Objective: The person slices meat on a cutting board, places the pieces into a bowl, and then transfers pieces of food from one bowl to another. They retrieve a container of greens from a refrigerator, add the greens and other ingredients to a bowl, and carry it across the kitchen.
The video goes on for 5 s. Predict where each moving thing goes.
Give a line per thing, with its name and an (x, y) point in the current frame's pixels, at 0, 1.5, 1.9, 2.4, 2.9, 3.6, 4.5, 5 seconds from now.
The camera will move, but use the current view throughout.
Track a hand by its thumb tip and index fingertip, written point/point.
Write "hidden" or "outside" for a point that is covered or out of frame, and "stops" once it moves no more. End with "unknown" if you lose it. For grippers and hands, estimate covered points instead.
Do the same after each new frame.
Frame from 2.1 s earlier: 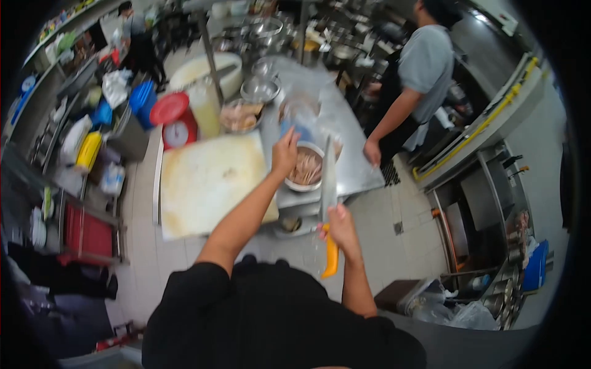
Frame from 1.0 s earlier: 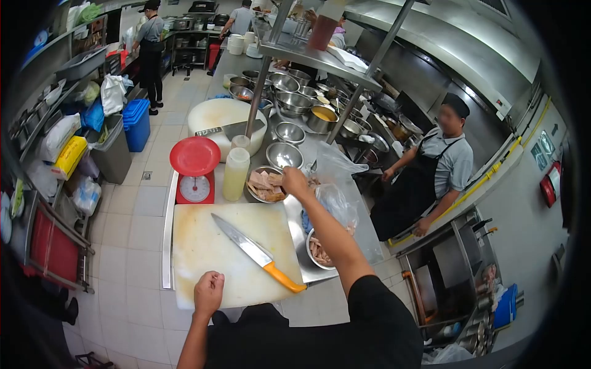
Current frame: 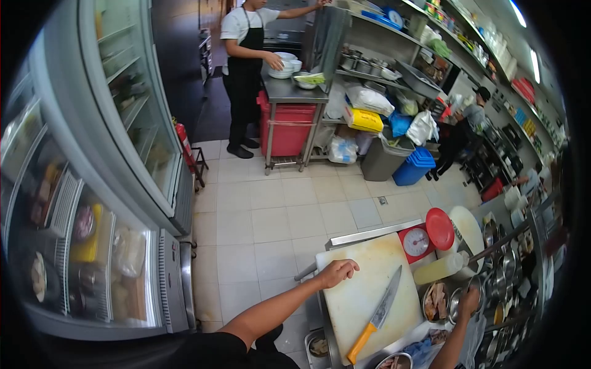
empty steel bowl: (459, 304) (249, 346) (274, 345) (281, 342) (272, 341) (261, 343) (269, 340) (268, 341)
small steel bowl of pale food pieces: hidden (323, 343) (309, 346) (288, 345) (278, 344) (267, 345) (273, 343) (273, 343)
large steel bowl of pale food pieces: (319, 347) (319, 347) (319, 347) (319, 347) (319, 347) (348, 345) (326, 339) (328, 344)
left hand: (351, 264)/(356, 271) (240, 354)/(239, 343) (266, 347)/(262, 340) (272, 343)/(270, 337) (262, 344)/(259, 338) (252, 345)/(254, 342) (258, 342)/(259, 340) (258, 343)/(260, 341)
right hand: (466, 290)/(468, 292) (321, 352)/(318, 355) (311, 352)/(313, 353) (294, 345)/(298, 342) (273, 345)/(276, 343) (328, 349)/(335, 346) (305, 342)/(308, 343) (308, 346)/(309, 342)

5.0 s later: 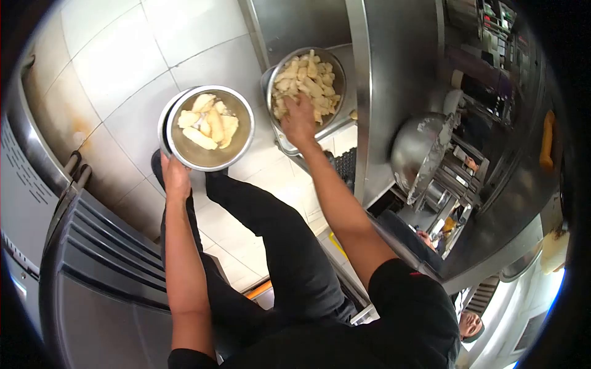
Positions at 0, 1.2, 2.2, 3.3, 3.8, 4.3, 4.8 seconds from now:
empty steel bowl: (199, 127) (157, 54) (210, 66) (209, 84) (215, 86) (214, 75) (196, 114)
small steel bowl of pale food pieces: (210, 128) (170, 48) (222, 67) (217, 82) (222, 86) (225, 77) (206, 108)
single pale food piece: (354, 114) hidden (347, 140) (247, 106) (253, 111) (248, 100) hidden
handful of pale food pieces: hidden hidden hidden (313, 97) (315, 81) (295, 106) (211, 102)
left hand: (178, 146)/(179, 135) (127, 63)/(131, 51) (184, 76)/(187, 66) (184, 88)/(184, 73) (191, 91)/(190, 76) (192, 82)/(190, 69) (161, 122)/(160, 100)
right hand: (290, 111)/(290, 102) (342, 111)/(346, 113) (335, 143)/(339, 143) (309, 109)/(310, 102) (313, 83)/(321, 77) (304, 102)/(297, 97) (315, 125)/(308, 126)

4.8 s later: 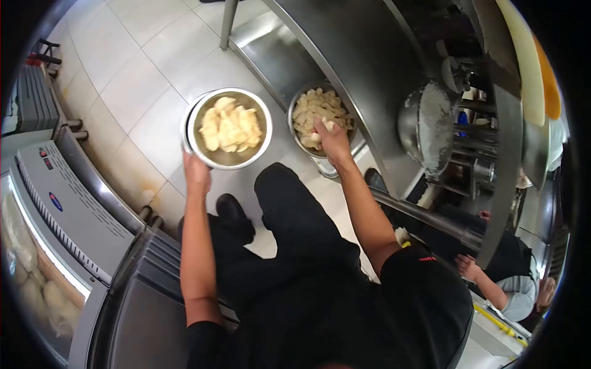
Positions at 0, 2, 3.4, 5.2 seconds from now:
empty steel bowl: (220, 128) outside (518, 43) (518, 43)
small steel bowl of pale food pieces: (230, 128) (547, 144) hidden hidden
right hand: (313, 122)/(311, 126) (546, 154)/(542, 155) unknown

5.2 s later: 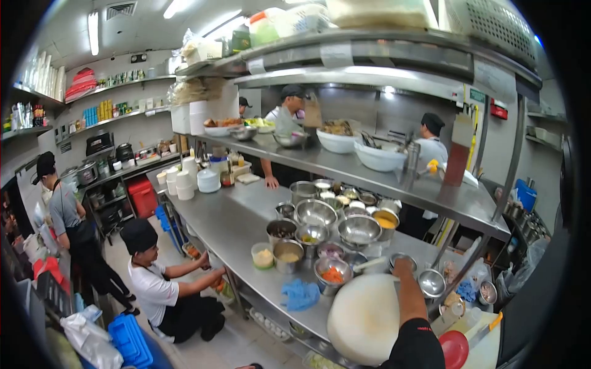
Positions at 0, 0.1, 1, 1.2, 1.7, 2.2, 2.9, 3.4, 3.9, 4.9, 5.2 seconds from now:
shallow steel mixing bowl: (403, 264) (395, 266) (272, 288) (256, 311) (226, 307) (243, 285) (266, 284) (264, 279) (277, 285) stops
steel bowl of carrot sticks: (333, 271) (333, 271) (333, 271) (333, 271) (333, 271) (331, 268) (333, 275) (368, 270) (326, 271) (321, 265) (321, 265)
handful of carrot sticks: hidden hidden hidden hidden hidden hidden hidden hidden hidden (328, 263) (290, 270)

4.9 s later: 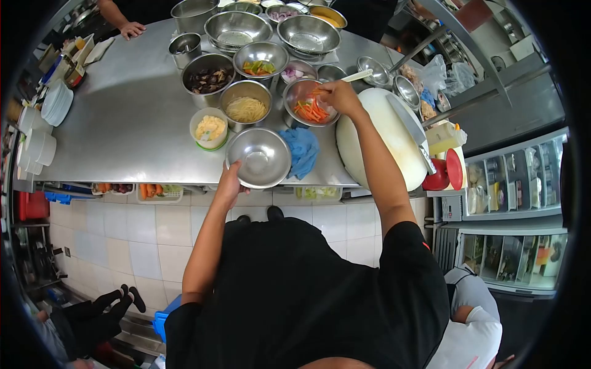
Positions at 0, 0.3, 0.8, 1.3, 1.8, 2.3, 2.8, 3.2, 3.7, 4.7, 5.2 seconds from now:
handful of carrot sticks: (317, 96) (283, 132) (254, 161) (266, 157) (265, 157) (264, 155) (264, 155) (264, 155) (264, 155) hidden hidden
left hand: (237, 159)/(246, 162) (241, 152)/(242, 153) (233, 153)/(231, 157) (244, 158)/(241, 162) (247, 155)/(242, 165) (204, 171)/(209, 171) (250, 180)/(238, 175) (257, 175)/(246, 171) (374, 240)/(372, 244) (478, 205)/(481, 200) (494, 175)/(491, 178)
right hand: (319, 98)/(317, 92) (285, 139)/(280, 129) (292, 147)/(295, 137) (306, 159)/(305, 147) (283, 151)/(280, 146) (310, 150)/(314, 149) (298, 159)/(297, 155) (307, 163)/(306, 156) (395, 245)/(391, 238) (446, 236)/(442, 238) (466, 203)/(465, 205)

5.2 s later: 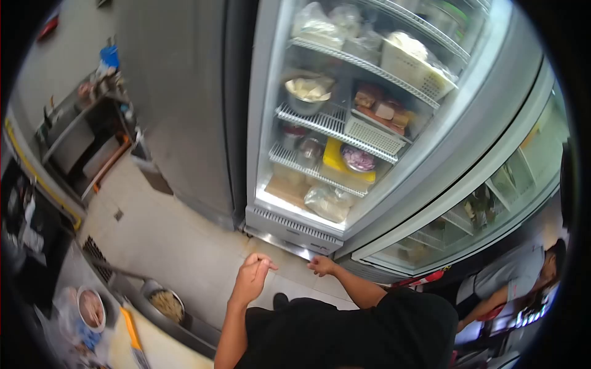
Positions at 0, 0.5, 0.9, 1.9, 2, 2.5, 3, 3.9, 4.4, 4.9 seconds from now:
glass refrigerator door: (356, 115) (338, 90) (351, 85) (389, 110) (510, 123) stops
steel canister: hidden hidden (441, 27) (441, 27) (441, 27) (441, 27) (441, 27) (447, 32) (453, 30) outside
left hand: (265, 261)/(268, 271) (265, 121)/(248, 105) (268, 115)/(255, 111) (232, 155)/(231, 158) (239, 145)/(238, 153) (281, 170)/(292, 158) (346, 159)/(354, 154) (453, 28)/(442, 17) (463, 27)/(445, 18) outside
right hand: (311, 267)/(313, 269) (307, 251)/(306, 251) (293, 246)/(284, 244) (280, 249)/(276, 252) (280, 255)/(277, 258) (305, 323)/(303, 318) (292, 305)/(298, 308) (472, 66)/(469, 63) (470, 36)/(472, 37) (457, 17)/(463, 17)

